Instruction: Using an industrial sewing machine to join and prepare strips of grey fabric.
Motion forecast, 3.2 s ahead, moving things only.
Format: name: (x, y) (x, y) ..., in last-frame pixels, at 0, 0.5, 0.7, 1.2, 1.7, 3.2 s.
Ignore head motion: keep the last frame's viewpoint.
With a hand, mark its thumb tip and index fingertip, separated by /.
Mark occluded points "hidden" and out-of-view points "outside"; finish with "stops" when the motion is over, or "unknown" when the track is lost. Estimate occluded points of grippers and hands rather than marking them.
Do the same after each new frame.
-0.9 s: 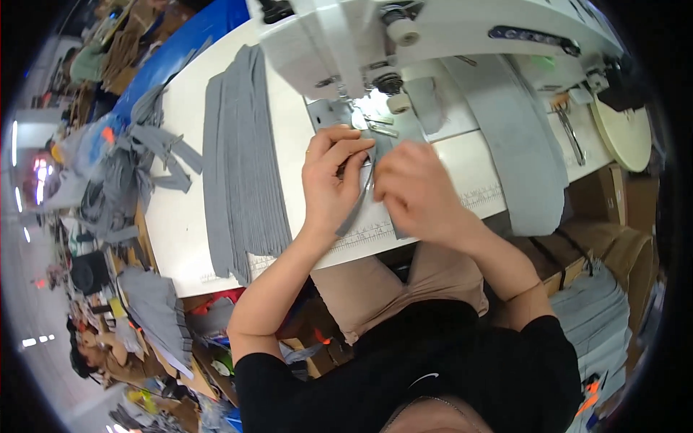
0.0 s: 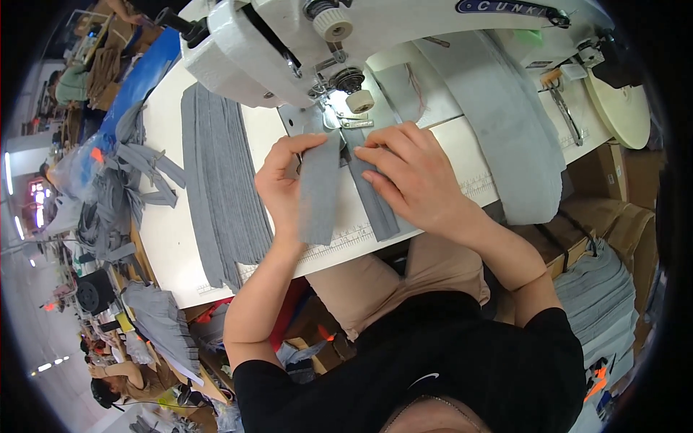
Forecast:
grey fabric strip: (319, 188) (346, 187) (348, 187) (350, 186) (351, 179) (330, 177)
left hand: (322, 156)/(325, 141) (321, 159)/(334, 141) (320, 155)/(329, 141) (329, 157)/(333, 141) (326, 158)/(333, 136) (306, 160)/(315, 138)
right hand: (374, 177)/(367, 154) (372, 174)/(360, 141) (374, 175)/(355, 141) (378, 174)/(372, 157) (380, 171)/(372, 155) (369, 182)/(358, 162)

